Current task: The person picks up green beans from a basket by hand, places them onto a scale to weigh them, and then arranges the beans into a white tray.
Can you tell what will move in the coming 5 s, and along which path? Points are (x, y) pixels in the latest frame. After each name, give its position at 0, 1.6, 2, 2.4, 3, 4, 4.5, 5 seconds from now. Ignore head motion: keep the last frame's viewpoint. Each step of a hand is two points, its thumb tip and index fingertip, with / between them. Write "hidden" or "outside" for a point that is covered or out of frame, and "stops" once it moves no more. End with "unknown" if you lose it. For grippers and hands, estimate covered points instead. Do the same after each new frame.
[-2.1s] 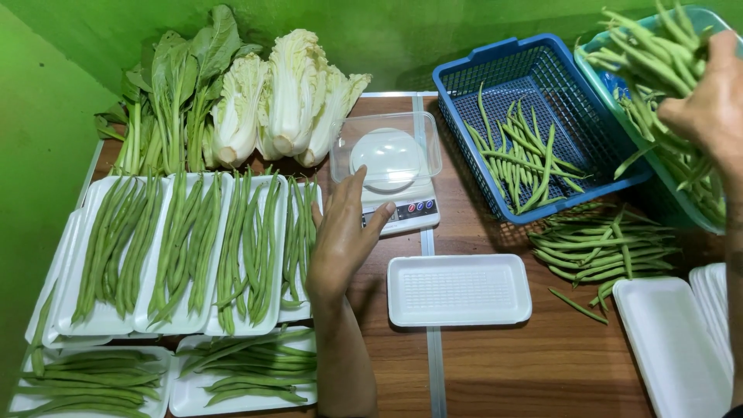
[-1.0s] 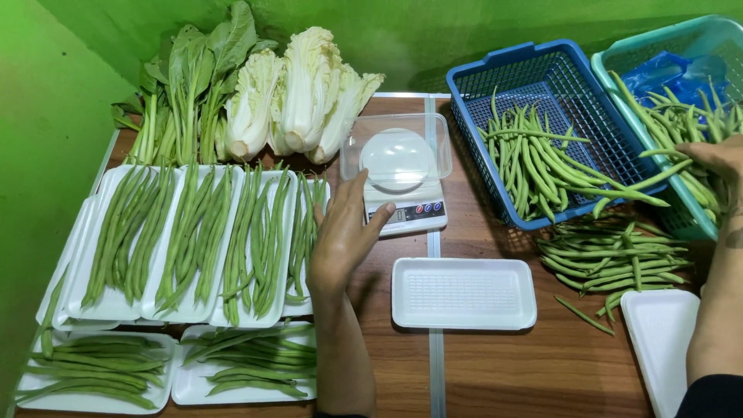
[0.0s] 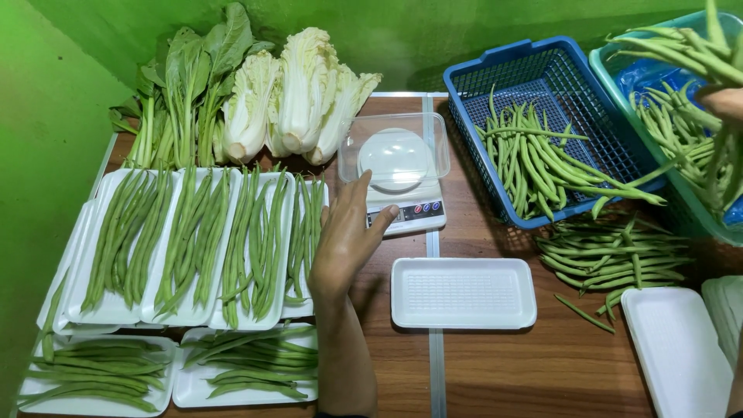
long green bean: hidden (667, 63) (601, 140) (612, 111) (424, 207) (449, 228) (438, 223) hidden
left hand: (397, 206)/(369, 171) (401, 211)/(372, 175) (404, 212)/(377, 173) (409, 202)/(398, 164) (425, 221)/(429, 215) (441, 240)/(443, 239) (441, 232)/(439, 239) (444, 244)/(439, 251)

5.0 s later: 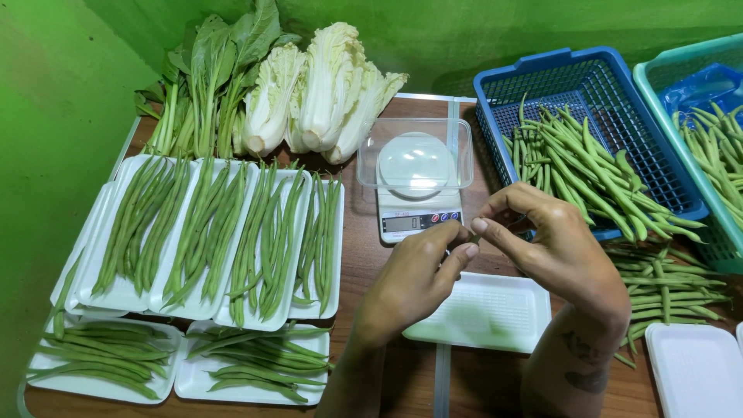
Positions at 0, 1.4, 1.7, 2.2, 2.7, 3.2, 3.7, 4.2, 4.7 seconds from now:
long green bean: hidden (469, 231) (472, 236) (487, 228) (504, 220) (581, 196) hidden (444, 185) (430, 164)
left hand: (474, 248)/(467, 254) (469, 242)/(467, 238) (470, 246)/(467, 244) (471, 231)/(472, 239) (471, 241)/(474, 240) (459, 243)/(467, 233) (419, 213)/(432, 218) (377, 183)/(359, 159) (399, 184)/(384, 178)
right hand: (476, 227)/(481, 225) (493, 219)/(484, 211) (480, 215)/(486, 219) (475, 221)/(482, 231) (577, 168)/(573, 171) (712, 149)/(695, 154) (574, 155)/(589, 142) (491, 178)/(486, 171) (453, 166)/(451, 164)

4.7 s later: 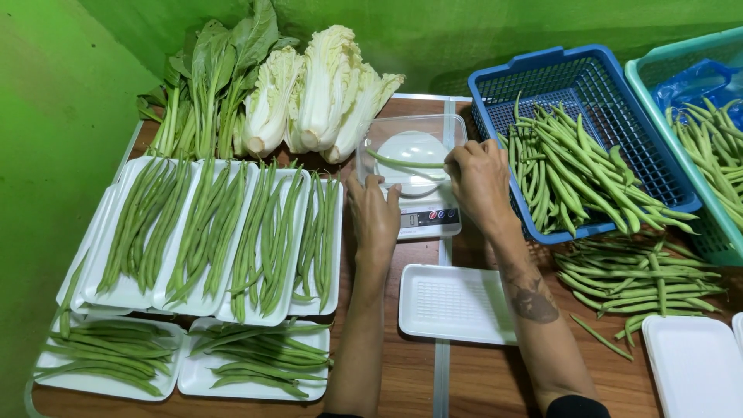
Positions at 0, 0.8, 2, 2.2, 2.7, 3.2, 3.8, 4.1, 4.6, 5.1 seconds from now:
long green bean: hidden (612, 98) (468, 236) (442, 286) (480, 237) (480, 232) (500, 221) (530, 194) (429, 162) (426, 167)
left hand: (397, 186)/(383, 181) (450, 188)/(444, 158) (463, 241)/(469, 241) (476, 235)/(479, 240) (476, 245)/(479, 250) (481, 238)/(482, 241) (478, 243)/(480, 244) (458, 247)/(458, 255) (380, 189)/(374, 162) (390, 192)/(366, 157)
right hand: (450, 167)/(449, 165) (618, 131)/(621, 121) (490, 231)/(482, 221) (481, 232)/(479, 225) (527, 212)/(514, 196) (497, 222)/(497, 223) (565, 180)/(566, 184) (607, 157)/(605, 151) (495, 172)/(497, 163) (496, 158)/(495, 148)

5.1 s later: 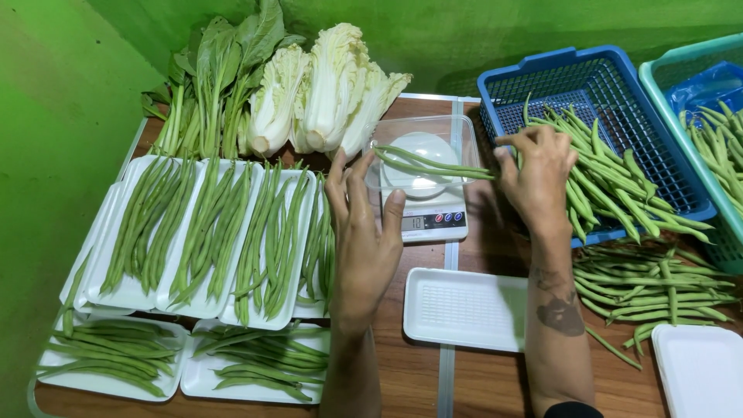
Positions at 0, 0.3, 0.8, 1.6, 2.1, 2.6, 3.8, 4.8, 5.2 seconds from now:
long green bean: hidden hidden (501, 181) (484, 278) (508, 223) (502, 219) (483, 257) stops
left hand: (401, 190)/(377, 154) (415, 195)/(389, 157) (455, 205)/(444, 171) (478, 216)/(484, 230) (489, 228)/(497, 225) (488, 224)/(489, 217) (468, 202)/(475, 192) (468, 206)/(464, 171) (454, 192)/(464, 198)
right hand: (505, 158)/(504, 147) (579, 185)/(583, 171) (535, 212)/(523, 206) (481, 205)/(477, 200) (495, 201)/(496, 206) (492, 217)/(481, 200) (461, 249)/(463, 253) (465, 248)/(461, 242) (467, 253)/(464, 247)

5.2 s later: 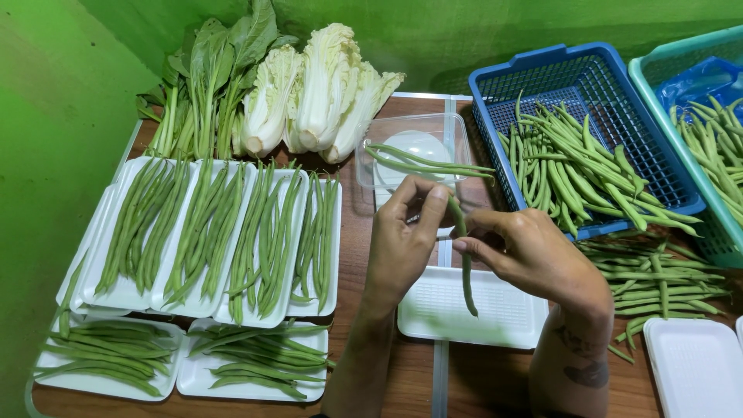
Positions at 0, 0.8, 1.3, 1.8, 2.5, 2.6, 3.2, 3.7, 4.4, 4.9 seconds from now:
long green bean: (464, 247) (468, 261) (495, 239) (546, 202) (447, 143) (429, 144) stops
long green bean: hidden hidden hidden hidden hidden hidden hidden (571, 115) (453, 222) (452, 230)
left hand: (442, 188)/(453, 194) (477, 220)/(482, 212) (491, 247)/(487, 251) (462, 237)/(470, 231) (371, 177)/(356, 153) (375, 178)/(364, 157) (396, 184)/(402, 178) (434, 192)/(441, 169) (422, 183)/(428, 169) (423, 183)/(432, 172)
right hand: (457, 248)/(454, 243) (472, 208)/(467, 188) (539, 163)/(541, 162) (641, 134)/(665, 131) (493, 156)/(494, 151) (480, 155)/(481, 151) (585, 165)/(585, 157) (597, 129)/(598, 124) (454, 240)/(450, 226) (450, 247)/(453, 240)

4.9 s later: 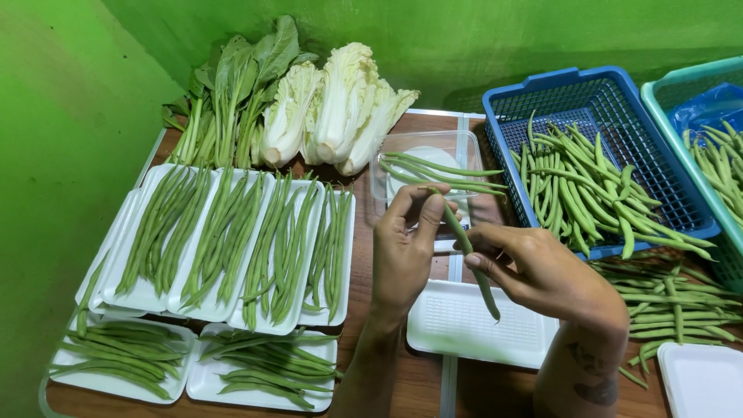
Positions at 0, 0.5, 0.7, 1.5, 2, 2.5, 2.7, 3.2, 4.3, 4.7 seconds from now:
long green bean: (468, 247) (478, 249) (478, 250) (480, 251) (478, 250) (481, 264) (486, 257) (520, 229) (457, 160) (442, 172)
left hand: (442, 201)/(450, 191) (446, 205)/(445, 195) (431, 198)/(447, 190) (455, 206)/(462, 189) (455, 203)/(464, 194) (487, 233)/(492, 228) (492, 241)/(493, 239) (496, 262)/(492, 265) (374, 197)/(385, 181) (398, 199)/(402, 188)
right hand: (465, 264)/(467, 257) (476, 266)/(469, 256) (475, 267)/(466, 252) (473, 263)/(475, 256) (473, 260)/(473, 251) (489, 220)/(485, 213) (495, 208)/(495, 211) (550, 185)/(552, 179) (500, 179)/(502, 172) (530, 172)/(535, 161)

